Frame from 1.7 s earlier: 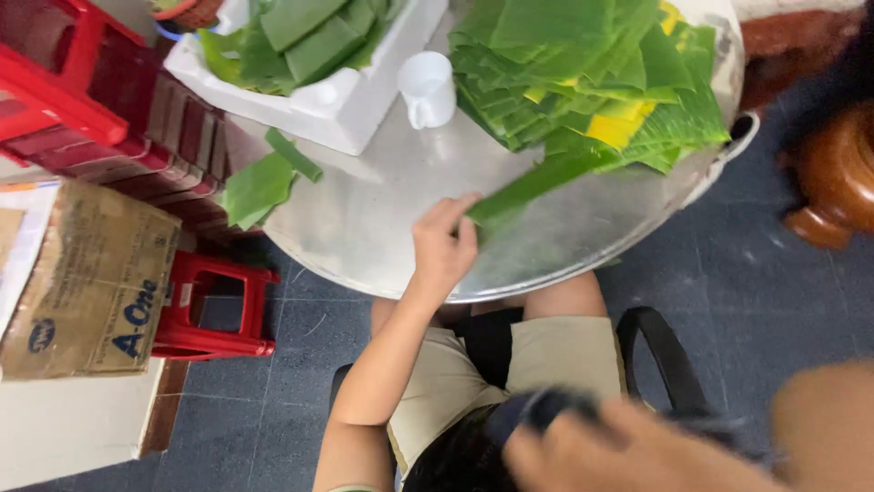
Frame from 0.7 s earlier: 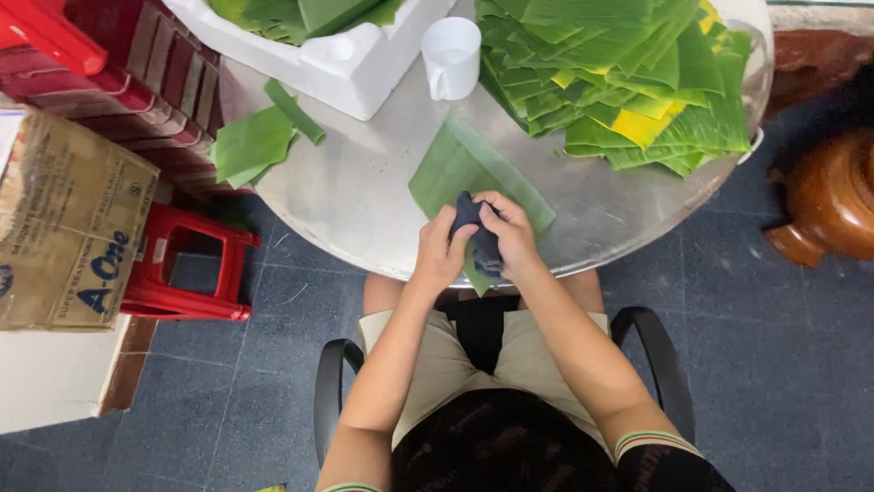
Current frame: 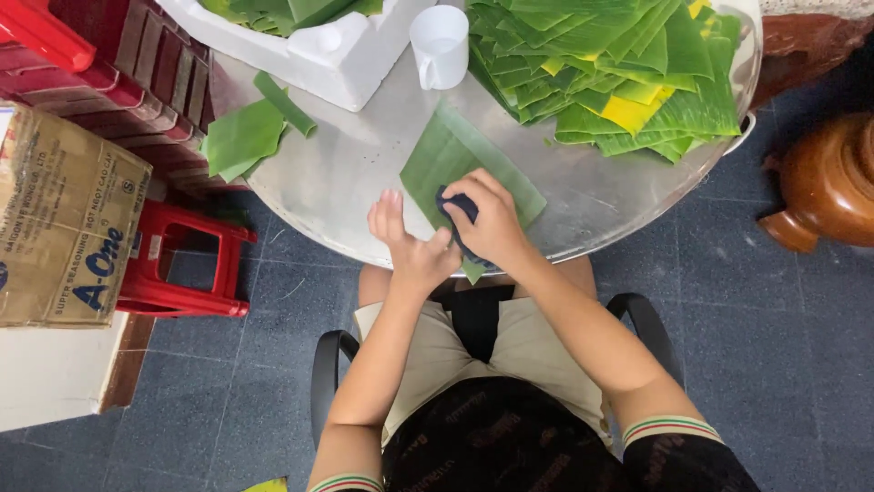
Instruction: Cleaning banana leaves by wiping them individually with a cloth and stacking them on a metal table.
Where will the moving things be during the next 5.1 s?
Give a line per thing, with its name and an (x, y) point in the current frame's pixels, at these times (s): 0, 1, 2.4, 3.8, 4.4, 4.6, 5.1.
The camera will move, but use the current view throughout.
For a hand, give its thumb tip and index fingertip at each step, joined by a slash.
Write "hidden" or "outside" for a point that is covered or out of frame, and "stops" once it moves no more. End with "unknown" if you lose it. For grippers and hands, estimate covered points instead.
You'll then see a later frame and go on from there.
dark blue cloth: (462, 212) (463, 210) (412, 182) (411, 161) (455, 103) (400, 154) (440, 105)
green banana leaf piece: (468, 175) (468, 175) (475, 186) (464, 184) (456, 182) (461, 185) (453, 190)
left hand: (455, 219)/(459, 222) (460, 217)/(461, 170) (399, 191)/(402, 180) (414, 184)/(396, 163) (410, 179)/(395, 158) (402, 179)/(394, 162) (401, 178)/(394, 158)
right hand: (449, 203)/(445, 197) (456, 215)/(452, 201) (419, 181)/(405, 174) (420, 148)/(405, 143) (451, 104)/(447, 98) (400, 163)/(392, 157) (428, 130)/(421, 118)

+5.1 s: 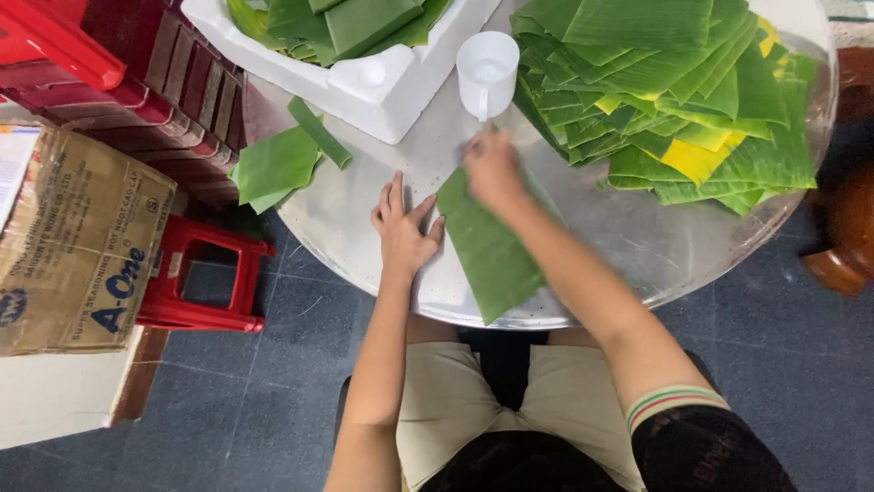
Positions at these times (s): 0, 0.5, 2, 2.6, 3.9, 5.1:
dark blue cloth: (485, 142) (456, 175) (479, 218) (475, 227) (513, 246) (636, 241)
green banana leaf piece: (497, 235) (499, 233) (511, 222) (511, 218) (508, 222) (559, 235)
left hand: (443, 220)/(436, 199) (441, 223)/(434, 199) (463, 238)/(456, 213) (483, 291)/(461, 226) (502, 324)/(463, 248) (491, 254)/(520, 252)
right hand: (470, 167)/(464, 155) (477, 158)/(471, 150) (478, 223)/(470, 212) (475, 241)/(468, 225) (512, 277)/(495, 263) (641, 238)/(637, 222)

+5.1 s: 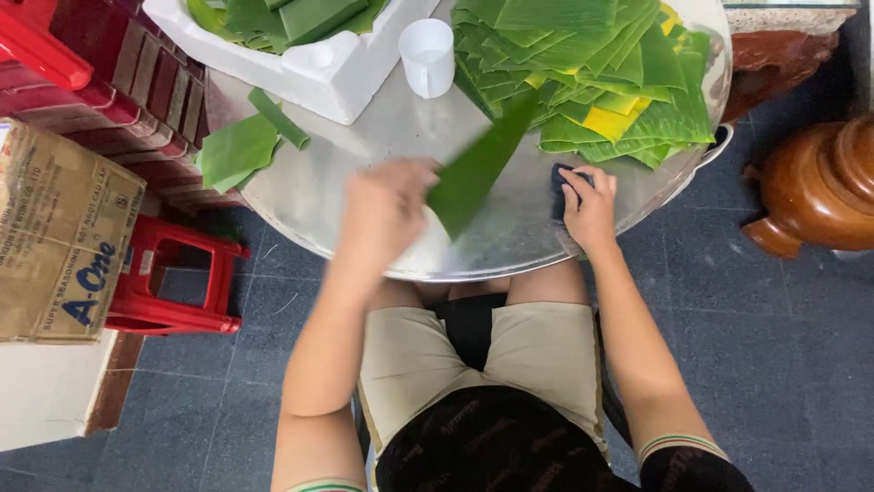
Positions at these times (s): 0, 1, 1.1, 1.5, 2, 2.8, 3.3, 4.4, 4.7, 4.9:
dark blue cloth: (563, 189) (425, 149) (412, 211) (558, 198) (559, 195) (563, 187) (566, 191) (457, 193) (432, 170) (427, 126)
green banana leaf piece: (478, 167) (446, 204) (449, 194) (431, 158) outside outside outside hidden hidden hidden
green banana leaf piece: (560, 10) (560, 10) (560, 10) (560, 10) (560, 10) (560, 10) (557, 6) (501, 174) (504, 180) (503, 183)
left hand: (417, 183)/(441, 178) (358, 202)/(356, 201) (356, 200)/(355, 198) (330, 143)/(336, 144) outside outside (523, 73)/(532, 29) (467, 241)/(423, 170) (469, 244)/(419, 177) (467, 245)/(424, 169)
right hand: (566, 185)/(562, 171) (428, 167)/(413, 153) (415, 225)/(400, 219) (558, 202)/(551, 186) (559, 202)/(552, 184) (560, 197)/(554, 180) (562, 202)/(554, 185) (453, 203)/(447, 194) (433, 180)/(425, 173) (423, 137)/(421, 127)

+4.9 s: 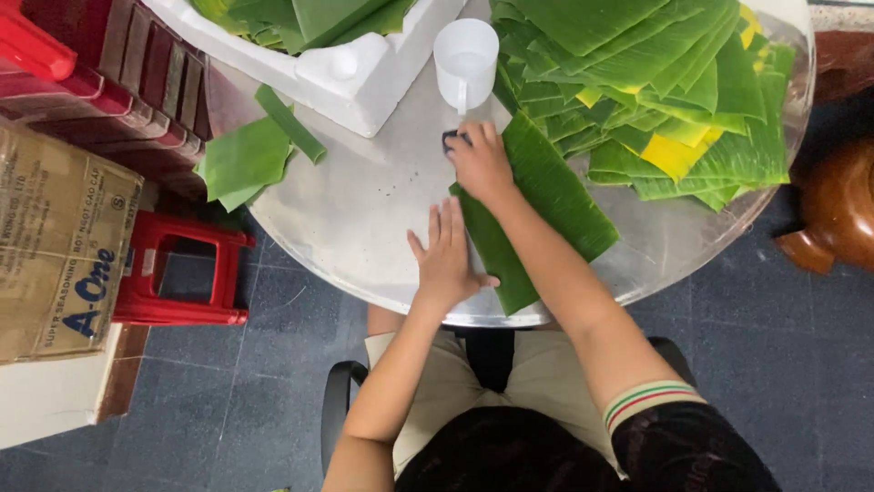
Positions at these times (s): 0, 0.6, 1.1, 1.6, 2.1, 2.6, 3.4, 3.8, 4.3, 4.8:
dark blue cloth: (455, 141) (488, 308) (457, 186) (498, 118) (516, 160) (566, 202) (616, 235) (656, 243) (394, 245) (381, 238)
green banana leaf piece: (538, 213) (528, 200) (529, 210) (517, 214) (507, 216) (504, 212) (509, 188) (458, 222) (470, 228) (470, 227)
left hand: (499, 288)/(453, 200) (493, 241)/(462, 197) (490, 252)/(453, 192) (483, 258)/(456, 202) (471, 269)/(444, 216) (474, 267)/(456, 212) (460, 161)/(454, 147) (486, 296)/(489, 287) (441, 296)/(359, 255) (420, 290)/(349, 241)
right hand: (449, 152)/(447, 142) (487, 318)/(481, 312) (457, 192)/(450, 190) (497, 122)/(494, 114) (516, 166)/(513, 165) (526, 223)/(523, 216) (614, 230)/(616, 218) (660, 235)/(668, 220) (396, 254)/(388, 252) (389, 251)/(378, 251)

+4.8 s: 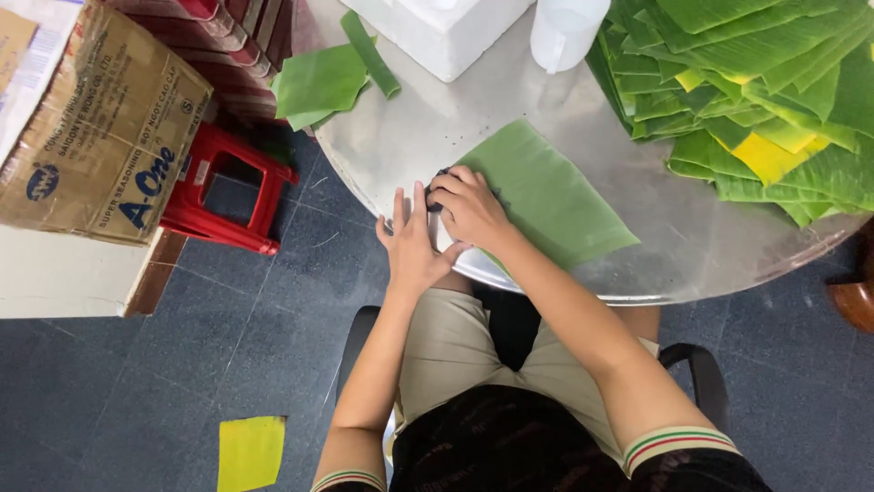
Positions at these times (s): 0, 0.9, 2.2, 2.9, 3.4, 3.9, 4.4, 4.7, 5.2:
dark blue cloth: (440, 193) (477, 224) (505, 124) (436, 179) (481, 181) (564, 163) (541, 234) (558, 172) (525, 138)
green banana leaf piece: (535, 198) (528, 196) (516, 210) (520, 197) (519, 205) (511, 200) (514, 199) (506, 197) (500, 210)
left hand: (472, 250)/(414, 185) (446, 236)/(431, 195) (469, 233)/(428, 197) (458, 236)/(423, 196) (467, 238)/(427, 198) (470, 236)/(428, 199) (472, 235)/(431, 196) (474, 234)/(433, 194) (453, 210)/(427, 188)
right hand: (445, 208)/(433, 205) (486, 238)/(471, 238) (501, 156)/(503, 146) (444, 195)/(439, 186) (483, 200)/(476, 191) (556, 182)/(554, 169) (532, 261)/(522, 245) (559, 191)/(555, 183) (524, 148)/(518, 140)

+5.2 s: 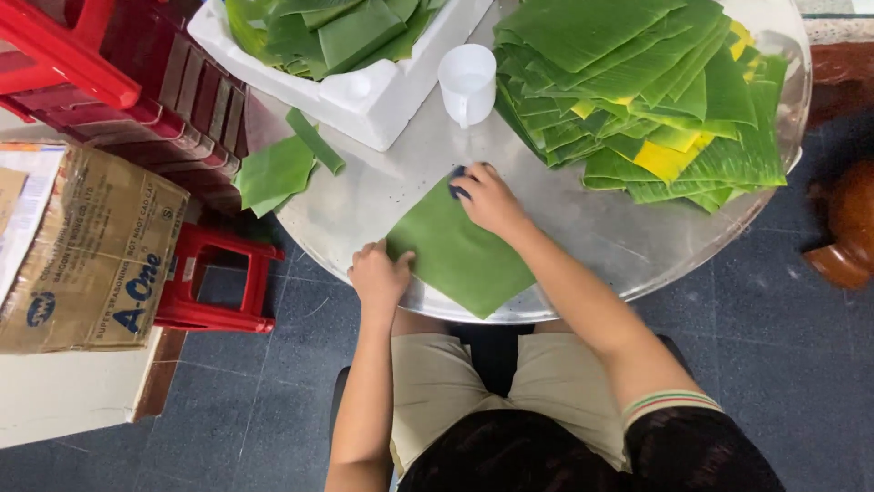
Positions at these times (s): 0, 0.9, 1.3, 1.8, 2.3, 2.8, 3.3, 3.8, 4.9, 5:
dark blue cloth: (459, 183) (617, 260) (616, 251) (617, 253) (597, 254) (426, 245) (426, 239) (466, 242) (696, 285) (714, 284)
green banana leaf piece: (467, 246) outside (325, 11) stops
green banana leaf piece: (590, 30) (590, 30) (584, 27) (564, 86) (504, 240) (522, 244) (520, 247) (515, 245) (524, 230) (535, 214)
left hand: (411, 257)/(384, 243) outside (557, 54)/(557, 27) (560, 135)/(564, 132) (503, 314)/(514, 297) (419, 277)/(416, 267) (412, 277)/(417, 265) (411, 275)/(414, 264) (467, 197)/(465, 204) (461, 197)/(471, 203)
right hand: (460, 191)/(454, 186) (610, 264)/(608, 249) (608, 257)/(606, 243) (611, 258)/(610, 243) (592, 248)/(591, 235) (425, 256)/(417, 254) (417, 249)/(424, 254) (456, 248)/(457, 253) (694, 287)/(700, 272) (713, 285)/(720, 269)

